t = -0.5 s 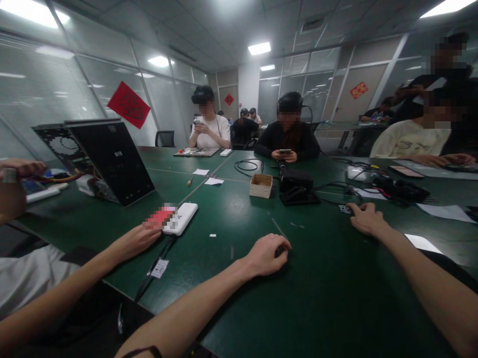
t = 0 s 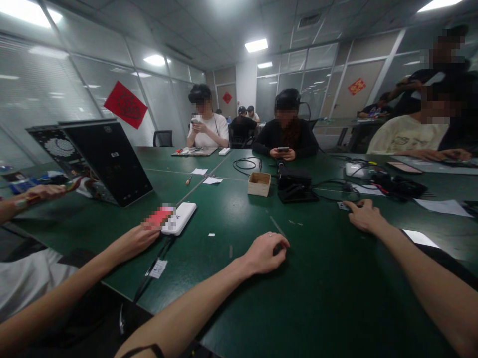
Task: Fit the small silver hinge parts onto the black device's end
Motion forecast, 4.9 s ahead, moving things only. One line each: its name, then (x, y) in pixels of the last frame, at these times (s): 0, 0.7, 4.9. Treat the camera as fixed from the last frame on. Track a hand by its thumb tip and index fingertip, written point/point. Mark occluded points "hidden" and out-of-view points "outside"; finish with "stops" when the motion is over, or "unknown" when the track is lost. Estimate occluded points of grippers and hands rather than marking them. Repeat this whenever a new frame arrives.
left hand: (285, 251)/(289, 249) (285, 252)/(290, 250) (159, 224)/(150, 215)
right hand: (349, 211)/(345, 202) (349, 211)/(345, 203) (343, 206)/(361, 207)

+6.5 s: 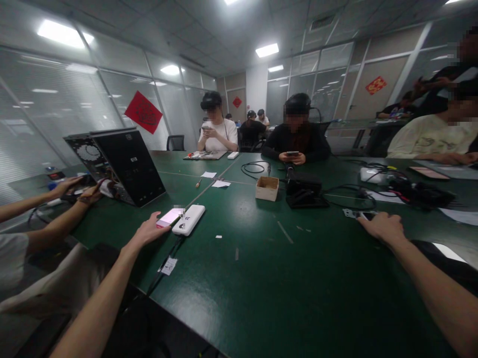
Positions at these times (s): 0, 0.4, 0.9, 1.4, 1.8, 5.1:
left hand: (169, 224)/(161, 212) (171, 225)/(168, 207) (172, 226)/(171, 211) (172, 226)/(171, 212) (172, 227)/(168, 210) (159, 222)/(161, 217)

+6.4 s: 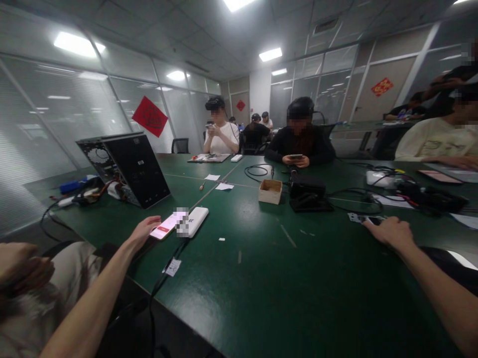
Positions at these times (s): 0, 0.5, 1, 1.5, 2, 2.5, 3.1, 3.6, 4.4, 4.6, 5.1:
black device with white casing: (375, 221) (375, 221) (375, 221) (375, 221) (380, 219) (380, 218) (382, 219) (379, 218) (386, 227) (388, 227) (382, 225)
right hand: (364, 217)/(390, 219) (361, 219)/(390, 219) (362, 220)/(388, 220) (365, 222)/(378, 224) (372, 221)/(377, 225) (372, 222)/(379, 226) (377, 223)/(388, 220) (381, 224)/(381, 215) (379, 217)/(375, 222) (381, 217)/(374, 220) (370, 213)/(371, 222)

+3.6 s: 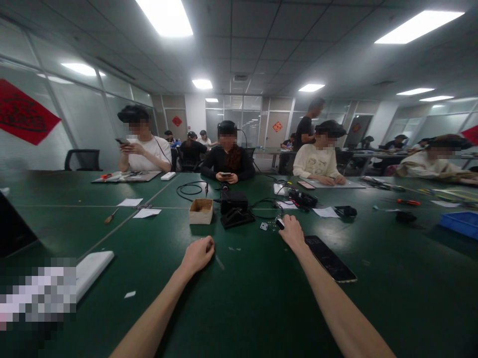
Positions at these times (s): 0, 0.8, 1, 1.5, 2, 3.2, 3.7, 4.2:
black device with white casing: (282, 225) (286, 231) (287, 231) (283, 231) (255, 265) (217, 298) stops
left hand: (212, 247)/(213, 247) (212, 247)/(214, 247) (212, 247)/(214, 247) (209, 248)/(212, 247) (192, 256)/(195, 259) (207, 271)/(213, 271) stops
right hand: (284, 229)/(283, 222) (282, 223)/(281, 228) (283, 223)/(280, 226) (276, 222)/(278, 229) (245, 259)/(251, 260) (266, 227)/(275, 221) (274, 215)/(283, 218) (272, 220)/(275, 220)

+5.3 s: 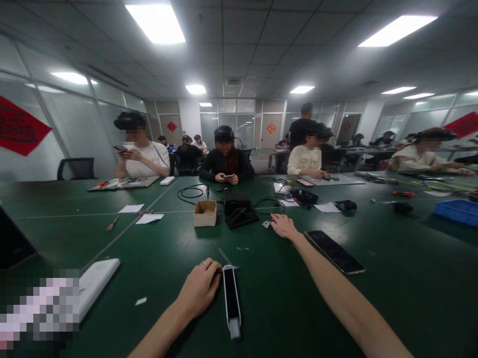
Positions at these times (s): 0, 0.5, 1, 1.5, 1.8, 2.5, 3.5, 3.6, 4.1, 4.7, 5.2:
pile of small silver hinge parts: (268, 225) (267, 225) (267, 227) (258, 259) (265, 262) stops
small silver hinge part: hidden hidden hidden hidden hidden hidden hidden (290, 233) (269, 242) (269, 250) hidden
right hand: (272, 221)/(271, 214) (270, 222)/(269, 215) (262, 227)/(263, 220) (255, 261)/(249, 246) (260, 244)/(258, 232) (264, 237)/(262, 232) (299, 231)/(293, 231) (294, 234)/(287, 233) (273, 244)/(269, 242) (276, 250)/(271, 250) (272, 257)/(267, 250)

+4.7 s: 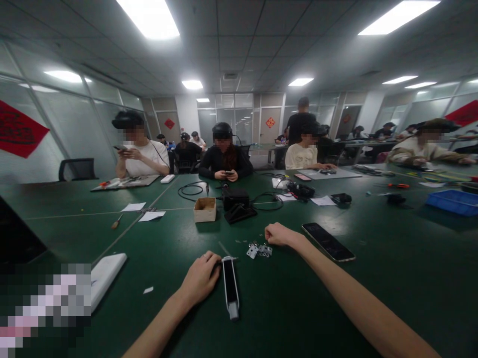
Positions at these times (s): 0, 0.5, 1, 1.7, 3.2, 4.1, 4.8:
right hand: (273, 242)/(268, 242) (269, 248)/(264, 242) (254, 251)/(251, 250) (239, 259)/(235, 257) (235, 265)/(232, 260) (261, 237)/(260, 236) (264, 234)/(261, 232)

